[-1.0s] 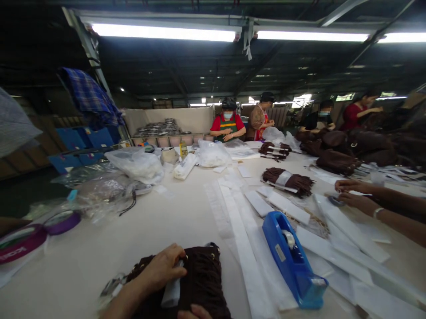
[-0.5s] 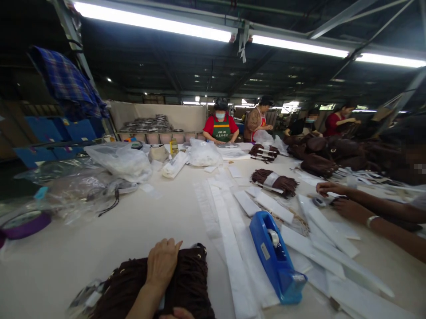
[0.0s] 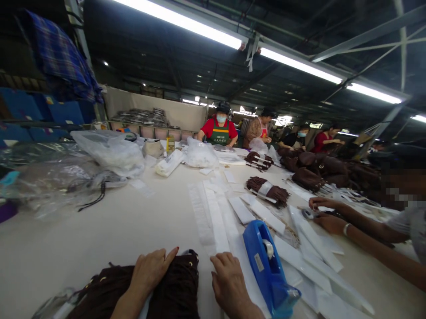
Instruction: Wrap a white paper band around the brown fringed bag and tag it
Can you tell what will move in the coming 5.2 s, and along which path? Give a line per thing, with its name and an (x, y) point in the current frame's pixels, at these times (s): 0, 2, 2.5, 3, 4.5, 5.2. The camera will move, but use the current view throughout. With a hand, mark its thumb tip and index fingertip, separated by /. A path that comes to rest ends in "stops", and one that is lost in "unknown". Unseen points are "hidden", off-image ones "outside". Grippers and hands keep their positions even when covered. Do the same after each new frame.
brown fringed bag: (143, 291) (168, 264) (164, 265) (160, 267) (153, 286) (152, 294)
translucent white paper band: (200, 214) (183, 221) (177, 231) (176, 228) (173, 223) (173, 223)
left hand: (157, 261)/(176, 249) (195, 240)/(192, 249) unknown
right hand: (213, 278)/(204, 272) (189, 224)/(190, 230) (176, 225)/(177, 223) (177, 209)/(176, 209) (182, 316)/(176, 284) outside/(156, 299)

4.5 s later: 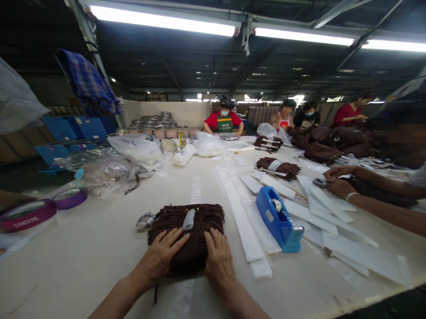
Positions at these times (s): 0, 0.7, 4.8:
right hand: (212, 253)/(205, 233) (205, 255)/(192, 239) (272, 183)/(276, 186)

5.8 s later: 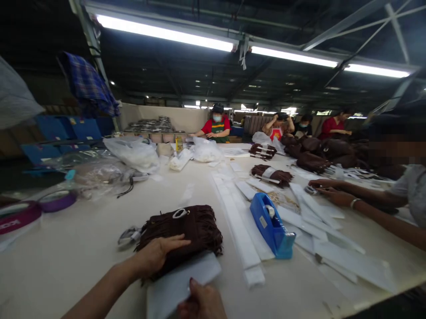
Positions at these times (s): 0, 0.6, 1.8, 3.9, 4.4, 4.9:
translucent white paper band: (188, 193) (188, 193) (188, 193) (179, 193) (179, 222) (183, 227)
white rectangular padding sheet: (249, 220) (199, 259) (207, 257) hidden hidden hidden
left hand: (159, 256)/(189, 242) (161, 263)/(188, 247) (191, 246)/(194, 232) unknown

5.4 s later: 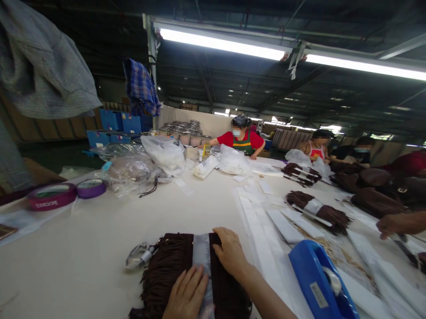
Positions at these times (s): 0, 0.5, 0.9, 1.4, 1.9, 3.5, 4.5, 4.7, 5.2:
brown fringed bag: (194, 275) (192, 276) (194, 285) (193, 282) (195, 283) stops
translucent white paper band: (202, 255) (205, 259) (204, 264) (199, 267) (200, 270) (198, 281) (200, 277) (198, 280) (198, 281)
left hand: (205, 296)/(207, 276) (203, 296)/(210, 280) (202, 300)/(209, 277) (197, 303)/(209, 287) outside/(210, 307) outside outside outside outside
right hand: (219, 246)/(211, 232) (211, 240)/(203, 238) (214, 240)/(205, 235) (217, 302)/(203, 283) outside outside unknown

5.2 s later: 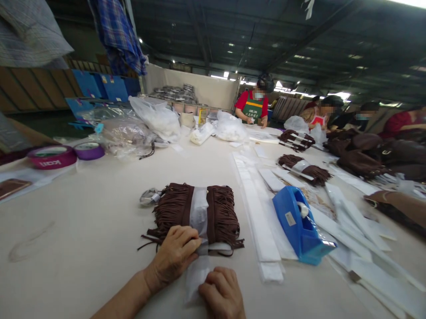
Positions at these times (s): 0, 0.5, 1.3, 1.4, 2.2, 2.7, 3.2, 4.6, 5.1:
piece of clear tape: hidden hidden hidden hidden hidden hidden hidden (323, 232) (322, 261)
left hand: (198, 247)/(202, 243) (196, 245)/(202, 241) (196, 245)/(206, 239) (196, 244)/(206, 240) (194, 250)/(206, 242) (194, 241)/(192, 217) (197, 244)/(203, 232) unknown
right hand: (208, 288)/(200, 292) (195, 302)/(193, 311) (195, 307)/(193, 314) (195, 306)/(194, 314) (204, 273)/(198, 284) (201, 220)/(203, 226) (202, 220)/(201, 224) (324, 229)/(322, 237) (323, 262)/(317, 269)

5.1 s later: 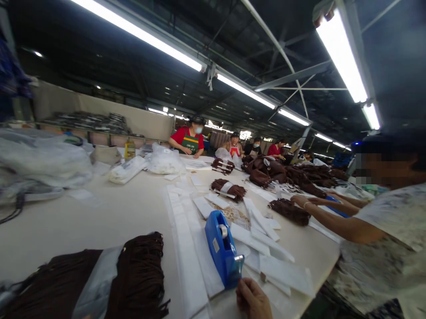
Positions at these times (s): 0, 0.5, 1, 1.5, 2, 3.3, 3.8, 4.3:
brown fringed bag: hidden (90, 296) (84, 302) (82, 303) (86, 300) (87, 298) (93, 279) (99, 286)
translucent white paper band: hidden (99, 287) (94, 289) (98, 281) (96, 287) (96, 290) (101, 281) (106, 274)
piece of clear tape: (240, 273) (214, 310) outside (101, 297) (103, 299) (101, 297) (113, 280) (110, 291)
right hand: (239, 274)/(239, 284) outside outside (106, 294)/(111, 295) (104, 299)/(109, 295) (106, 298)/(110, 285) (115, 285)/(124, 266) (107, 313)/(108, 286)

